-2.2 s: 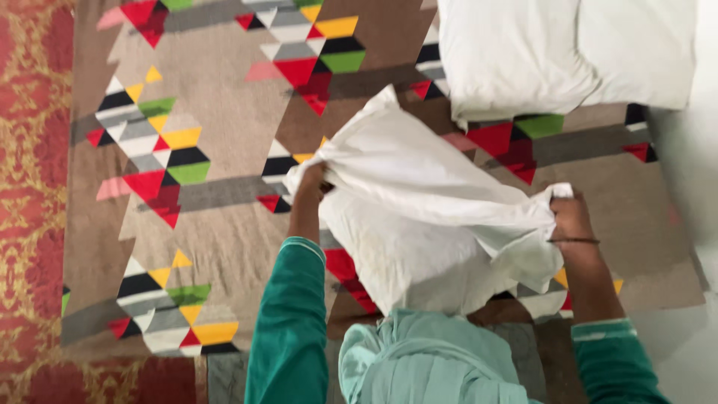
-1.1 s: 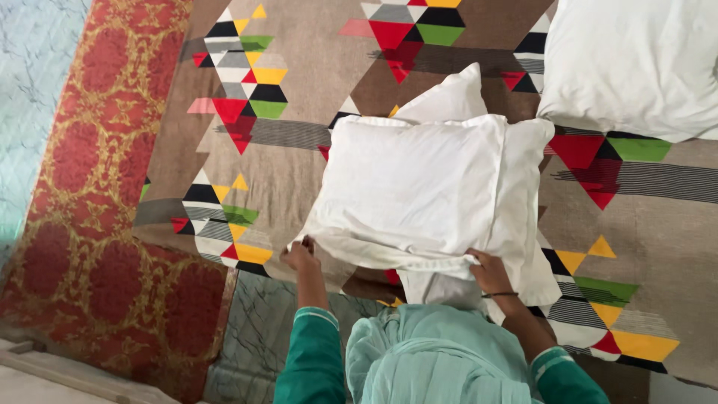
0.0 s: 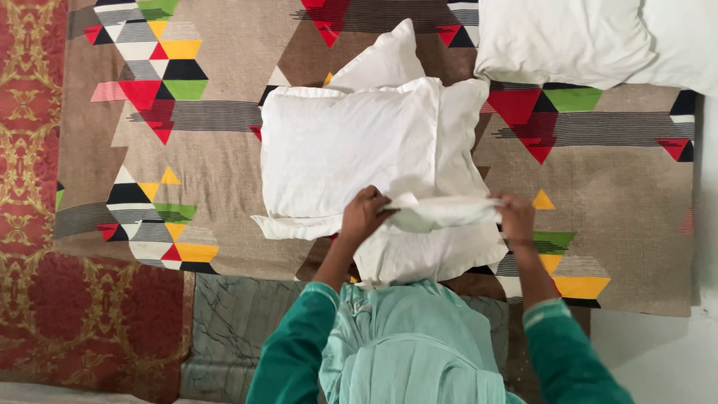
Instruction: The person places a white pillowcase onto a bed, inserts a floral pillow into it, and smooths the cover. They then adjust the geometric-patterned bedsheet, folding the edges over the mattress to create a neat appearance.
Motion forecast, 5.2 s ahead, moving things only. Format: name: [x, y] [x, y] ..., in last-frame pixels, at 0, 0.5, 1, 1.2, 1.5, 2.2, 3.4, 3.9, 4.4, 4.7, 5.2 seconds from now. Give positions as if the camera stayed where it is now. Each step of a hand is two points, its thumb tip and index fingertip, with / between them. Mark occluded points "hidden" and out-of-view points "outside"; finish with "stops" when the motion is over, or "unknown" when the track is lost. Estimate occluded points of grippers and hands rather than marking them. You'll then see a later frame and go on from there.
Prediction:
white pillow with flap pillowcase: [370, 159] [372, 157] [374, 157] [369, 161] [370, 156] [377, 151] [403, 130] [602, 194] [633, 197] [681, 197] [681, 197]
white pillow with faint stripes: [415, 249] [415, 249] [415, 249] [415, 249] [415, 249] [415, 249] [415, 249] [415, 249] [415, 249] [415, 249] [399, 161]
left hand: [394, 211]/[387, 201] [349, 188]/[343, 186] [360, 167]/[352, 162] [355, 200]/[331, 202] [303, 182]/[293, 192] [272, 173]/[254, 179] [463, 130]/[442, 94] outside [484, 230]/[469, 218] [442, 240]/[429, 233] [374, 194]/[347, 205]
right hand: [495, 204]/[494, 195] [494, 154]/[500, 154] [380, 200]/[375, 177] [388, 188]/[385, 161] [386, 186]/[388, 151] [390, 203]/[374, 182] [515, 259]/[540, 227] outside [613, 223]/[647, 198] [500, 229]/[504, 203] [441, 187]/[470, 166]

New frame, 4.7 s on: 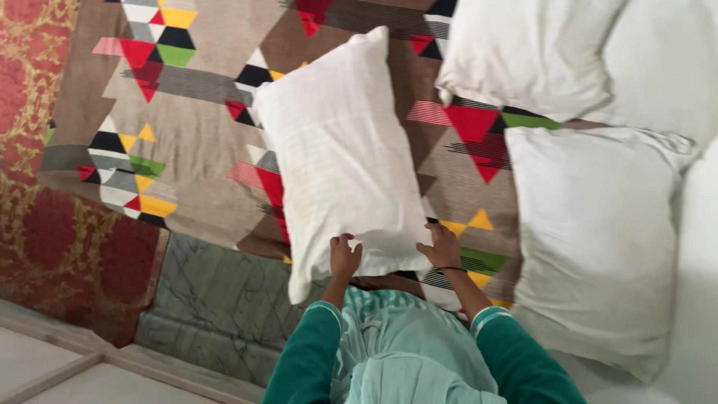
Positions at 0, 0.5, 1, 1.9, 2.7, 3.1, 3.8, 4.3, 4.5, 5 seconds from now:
white pillow with faint stripes: [342, 163] [340, 168] [379, 192] [532, 202] stops
left hand: [361, 245]/[352, 236] [309, 190]/[291, 197] [318, 180]/[322, 181] [418, 304]/[410, 296] [452, 348]/[451, 334] [492, 326]/[492, 302] [495, 328]/[497, 302] [495, 328]/[501, 298] [497, 328]/[504, 299] [453, 317]/[458, 306]
right hand: [414, 244]/[425, 221] [368, 195]/[407, 181] [420, 194]/[446, 189] [479, 362]/[484, 349] [504, 381]/[506, 373] [573, 353]/[575, 348] [568, 321]/[599, 317] [571, 321]/[594, 317] [562, 325]/[592, 324] [469, 349]/[493, 330]

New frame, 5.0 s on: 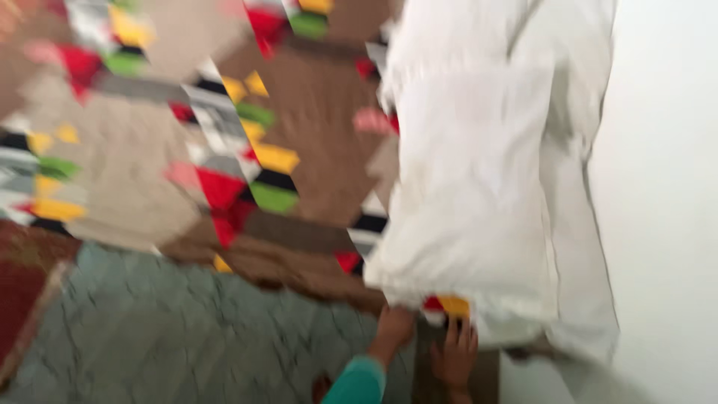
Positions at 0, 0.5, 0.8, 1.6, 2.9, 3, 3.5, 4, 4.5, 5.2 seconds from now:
brown geometric-patterned bedsheet: [208, 123] [208, 123] [208, 123] [208, 123] [208, 123] [208, 123] [208, 123] [208, 123] [53, 81] [34, 66]
left hand: [410, 323]/[414, 313] [208, 336]/[201, 304] [145, 299]/[130, 269] outside outside outside outside outside [11, 91]/[19, 99] outside
right hand: [430, 349]/[453, 316] [249, 332]/[252, 292] [169, 282]/[169, 245] outside outside outside outside outside outside outside

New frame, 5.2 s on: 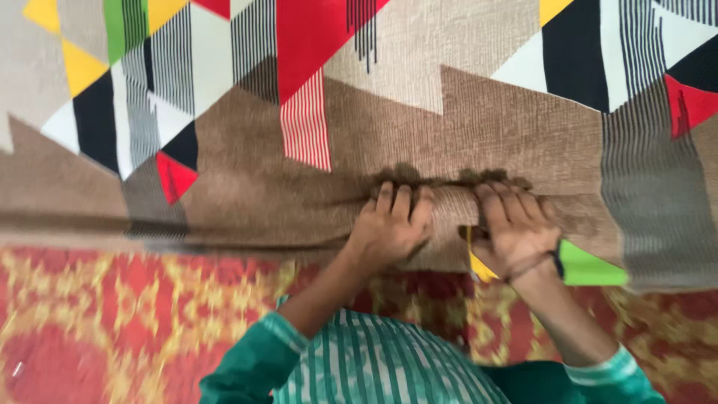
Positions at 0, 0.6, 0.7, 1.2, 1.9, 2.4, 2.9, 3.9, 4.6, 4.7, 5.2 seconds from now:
brown geometric-patterned bedsheet: [365, 118] [368, 94] [369, 68] [362, 33] [393, 25] [395, 28] [381, 22] [280, 43] [261, 43] [253, 41] [233, 38]
left hand: [430, 222]/[424, 189] [450, 210]/[468, 179] [446, 190]/[475, 173] [470, 228]/[483, 216] [502, 204]/[493, 194] [589, 226]/[589, 198] [533, 278]/[528, 231] [381, 298]/[351, 253] [348, 259]/[345, 239] [322, 261]/[307, 242] [327, 252]/[314, 207]
right hand: [479, 233]/[485, 186] [508, 238]/[509, 234] [462, 282]/[464, 279] [517, 217]/[541, 190] [651, 246]/[665, 231] [586, 257]/[598, 243] [659, 228]/[689, 208] [447, 243]/[481, 215] [350, 281]/[359, 239] [353, 279]/[361, 236] [322, 269]/[346, 236]

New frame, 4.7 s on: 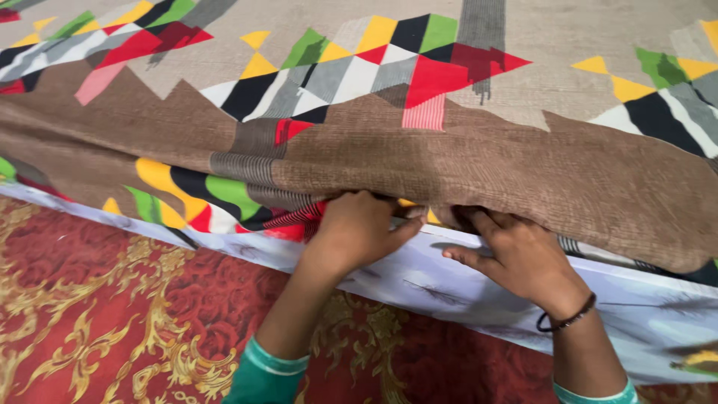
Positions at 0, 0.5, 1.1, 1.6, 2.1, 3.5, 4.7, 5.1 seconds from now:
brown geometric-patterned bedsheet: [370, 107] [347, 105] [332, 98] [314, 101] [321, 104] [333, 106] [361, 94] [398, 112]
left hand: [419, 223]/[397, 217] [428, 214]/[419, 178] [320, 188]/[311, 179] [341, 184]/[343, 161] [342, 196]/[351, 183] [384, 197]/[374, 186] [390, 210]/[399, 191] [448, 223]/[459, 179]
right hand: [449, 255]/[467, 209] [409, 244]/[443, 217] [391, 250]/[395, 199] [383, 204]/[401, 180] [379, 207]/[398, 169] [399, 210]/[417, 191] [481, 225]/[459, 187] [508, 233]/[501, 184]

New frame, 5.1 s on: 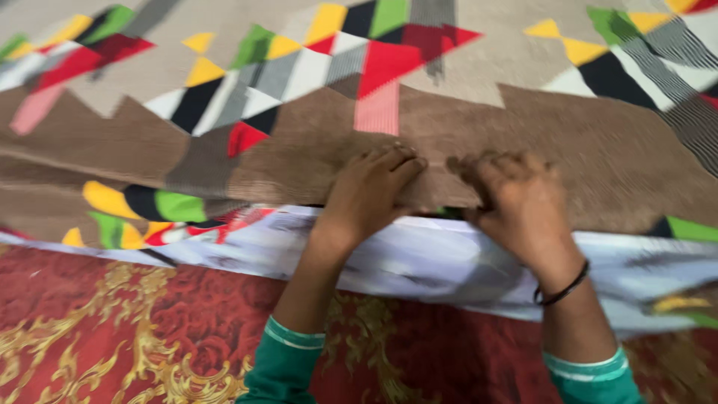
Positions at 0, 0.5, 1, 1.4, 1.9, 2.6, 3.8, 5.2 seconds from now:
brown geometric-patterned bedsheet: [348, 101] [432, 110] [443, 95] [407, 98] [325, 130] [169, 131] [108, 143] [138, 143]
left hand: [415, 209]/[420, 163] [503, 219]/[491, 154] [501, 247]/[500, 227] [459, 247]/[473, 155] [364, 237]/[342, 158] [195, 199]/[182, 193] [165, 202]/[163, 199] [171, 198]/[160, 193]
right hand: [475, 211]/[461, 163] [639, 215]/[616, 173] [643, 251]/[630, 214] [514, 289]/[506, 203] [372, 241]/[370, 175] [226, 203]/[210, 167] [180, 160]/[185, 154] [232, 184]/[220, 150]

